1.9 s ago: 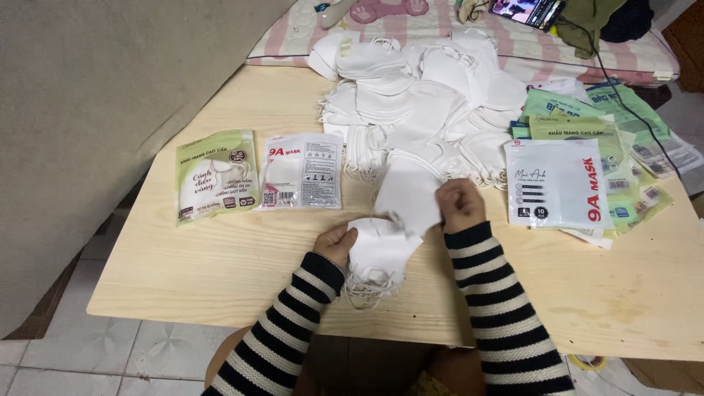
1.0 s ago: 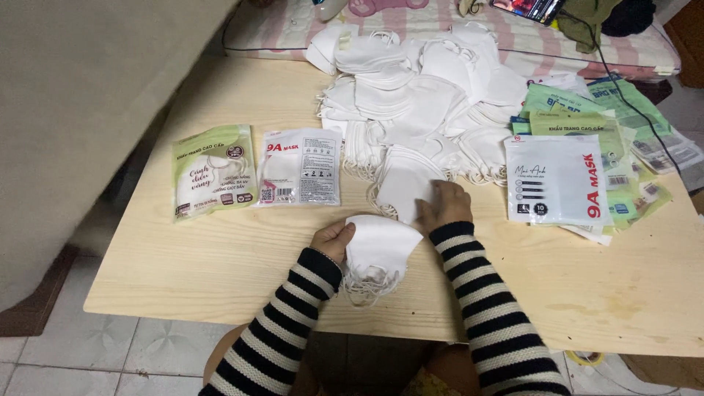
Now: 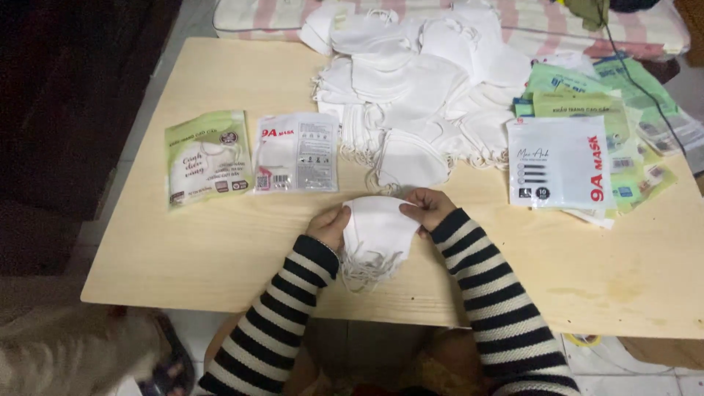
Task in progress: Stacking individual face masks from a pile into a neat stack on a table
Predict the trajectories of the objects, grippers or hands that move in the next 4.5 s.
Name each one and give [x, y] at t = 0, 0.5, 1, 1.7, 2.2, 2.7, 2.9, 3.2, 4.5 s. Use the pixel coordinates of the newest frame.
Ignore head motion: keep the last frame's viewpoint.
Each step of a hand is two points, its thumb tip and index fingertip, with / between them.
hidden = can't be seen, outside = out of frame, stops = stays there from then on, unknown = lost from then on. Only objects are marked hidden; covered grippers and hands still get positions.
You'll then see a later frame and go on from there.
white face mask: [414, 161] [414, 161] [414, 169] [384, 220] hidden hidden hidden hidden hidden
white face mask: hidden hidden hidden [415, 162] [415, 162] [410, 165] [412, 168] [415, 180] [388, 239]
left hand: [354, 204]/[351, 204] [360, 212]/[361, 209] [357, 214]/[358, 211] [352, 207]/[355, 205] [360, 216]/[355, 200] [361, 226]/[369, 218] [365, 230]/[370, 220] [367, 217]/[366, 217] [358, 215]/[364, 212]
right hand: [400, 207]/[408, 208] [395, 209]/[399, 208] [434, 179]/[444, 179] [412, 206]/[415, 203] [429, 183]/[461, 154] [436, 176]/[442, 170] [444, 170]/[446, 167] [456, 170]/[457, 166] [464, 161]/[469, 159]

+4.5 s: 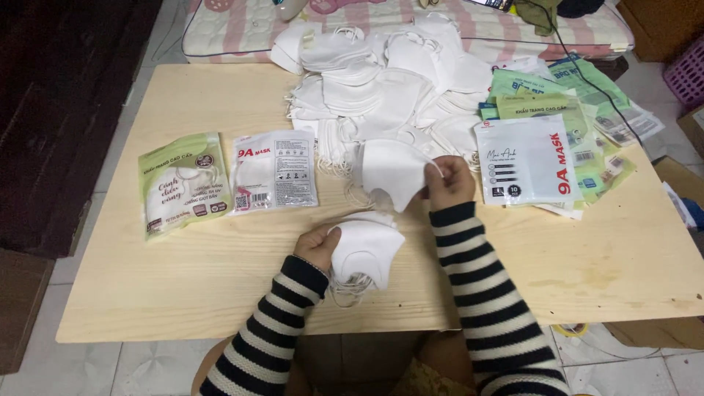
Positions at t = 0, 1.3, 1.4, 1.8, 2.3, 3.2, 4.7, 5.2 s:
stack of white face masks: [364, 251] [307, 204] [307, 204] [343, 234] [346, 245] [346, 236] [355, 247] [358, 247]
bundle of white face masks: hidden [344, 263] [345, 261] [384, 181] stops
white face mask: hidden hidden hidden hidden [392, 165] [351, 226] hidden hidden
white face mask: hidden hidden hidden hidden hidden [407, 180] [356, 241] hidden
left hand: [336, 227]/[342, 223] [268, 199]/[271, 186] [268, 210]/[271, 200] [316, 217]/[316, 198] [326, 223]/[333, 212] [318, 219]/[317, 203] [329, 219]/[333, 210] [332, 219]/[337, 212]
right hand: [430, 166]/[435, 163] [345, 261]/[352, 214] [350, 261]/[353, 217] [400, 189]/[410, 153] [412, 175]/[412, 166] [360, 236]/[365, 224] [361, 221]/[363, 215] [401, 194]/[423, 163]

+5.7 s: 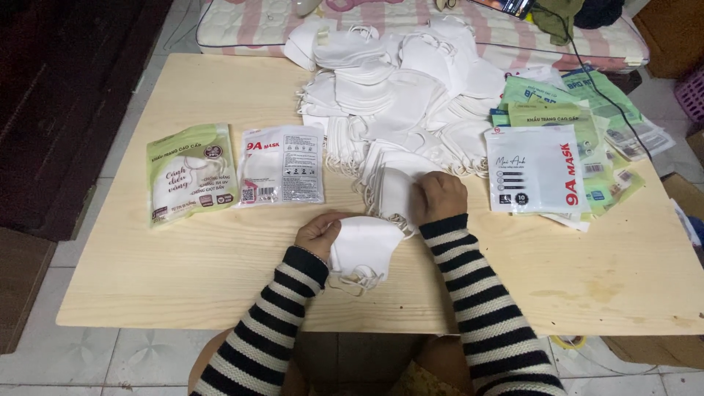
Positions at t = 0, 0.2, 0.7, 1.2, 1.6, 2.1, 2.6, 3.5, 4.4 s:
white face mask: [404, 191] [404, 193] [409, 188] [366, 242] [363, 242] [364, 243] hidden hidden hidden
white face mask: hidden hidden hidden hidden hidden [414, 183] [405, 187] [370, 234] hidden
right hand: [416, 186]/[421, 184] [421, 178]/[422, 181] [442, 168]/[449, 165] [374, 218]/[377, 213] [370, 220]/[374, 217] [368, 222]/[371, 218] [411, 198]/[432, 170] [382, 221]/[384, 211] [426, 187]/[433, 179]

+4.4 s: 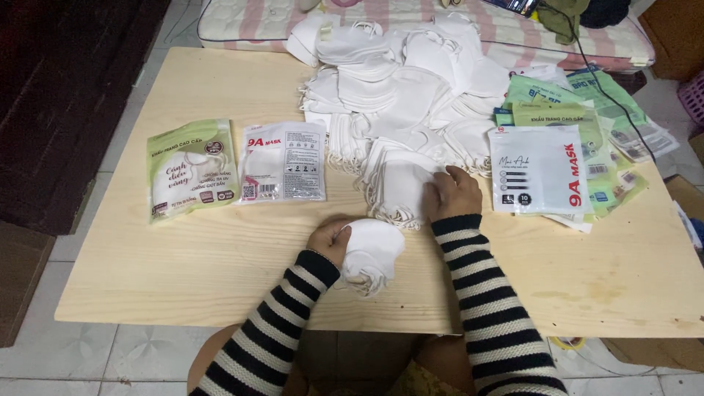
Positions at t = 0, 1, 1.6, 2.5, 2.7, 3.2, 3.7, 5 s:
white face mask: [408, 187] [370, 232] hidden hidden hidden hidden hidden hidden
white face mask: hidden [416, 178] [408, 187] [368, 232] hidden hidden hidden hidden
white face mask: hidden hidden hidden [415, 177] [415, 177] [407, 186] [408, 205] [372, 233]
right hand: [430, 186]/[437, 178] [387, 214]/[388, 209] [421, 193]/[436, 177] [379, 220]/[385, 216] [376, 209]/[382, 206] [420, 190]/[430, 179] [419, 192]/[429, 176] [383, 220]/[388, 213]

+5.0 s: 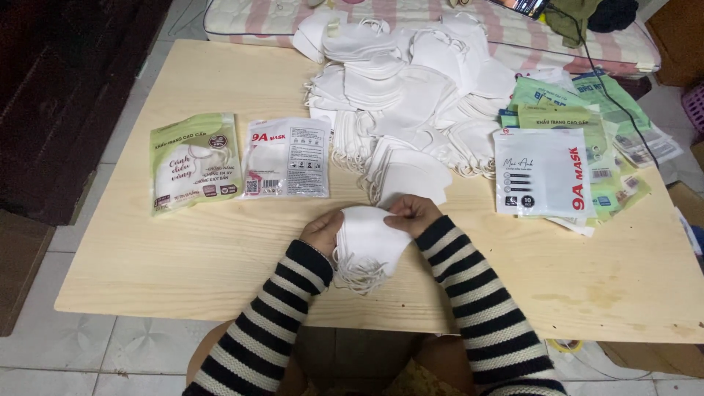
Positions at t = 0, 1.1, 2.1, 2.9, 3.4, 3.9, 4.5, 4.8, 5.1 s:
stack of white face masks: [370, 244] [367, 246] [363, 249] [329, 196] [326, 196] [375, 250] [361, 245] [369, 243] [371, 244]
small bundle of white face masks: hidden hidden hidden [368, 252] [369, 250] [397, 189] [398, 180] stops
white face mask: [418, 178] [419, 199] hidden hidden hidden hidden hidden hidden hidden
white face mask: hidden hidden hidden hidden hidden hidden [395, 230] [376, 235] [376, 237]
left hand: [342, 213]/[346, 209] [349, 217]/[351, 211] [349, 212]/[352, 211] [300, 187]/[302, 176] [288, 187]/[294, 176] [355, 223]/[357, 212] [348, 216]/[349, 209] [348, 213]/[354, 211] [354, 219]/[358, 217]
right hand: [385, 221]/[390, 213] [443, 184]/[448, 174] [412, 199]/[414, 193] [381, 217]/[387, 206] [371, 240]/[373, 216] [424, 185]/[427, 174] [402, 213]/[405, 204] [382, 218]/[387, 213] [382, 219]/[388, 214]

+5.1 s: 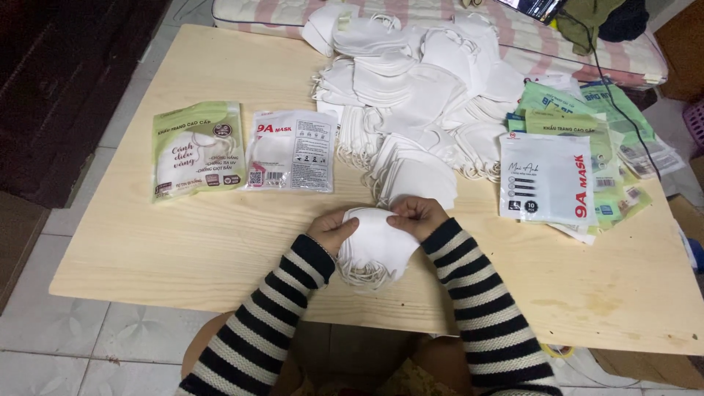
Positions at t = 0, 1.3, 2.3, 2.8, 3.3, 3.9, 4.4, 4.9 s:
white face mask: [424, 180] [374, 239] hidden hidden hidden hidden hidden hidden
white face mask: hidden [425, 182] [416, 190] [392, 224] [373, 232] hidden hidden hidden
white face mask: hidden hidden hidden hidden [423, 177] [415, 188] [384, 231] [376, 233]
left hand: [360, 217]/[363, 215] [361, 216]/[362, 221] [352, 218]/[355, 217] [350, 206]/[360, 214] [356, 208]/[363, 219] [351, 211]/[357, 216] [349, 206]/[356, 207] [357, 213]/[358, 209]
right hand: [387, 219]/[394, 214] [381, 220]/[385, 214] [436, 185]/[441, 178] [404, 204]/[407, 194] [403, 193]/[405, 188] [439, 179]/[447, 177] [396, 216]/[405, 214] [400, 196]/[405, 197]

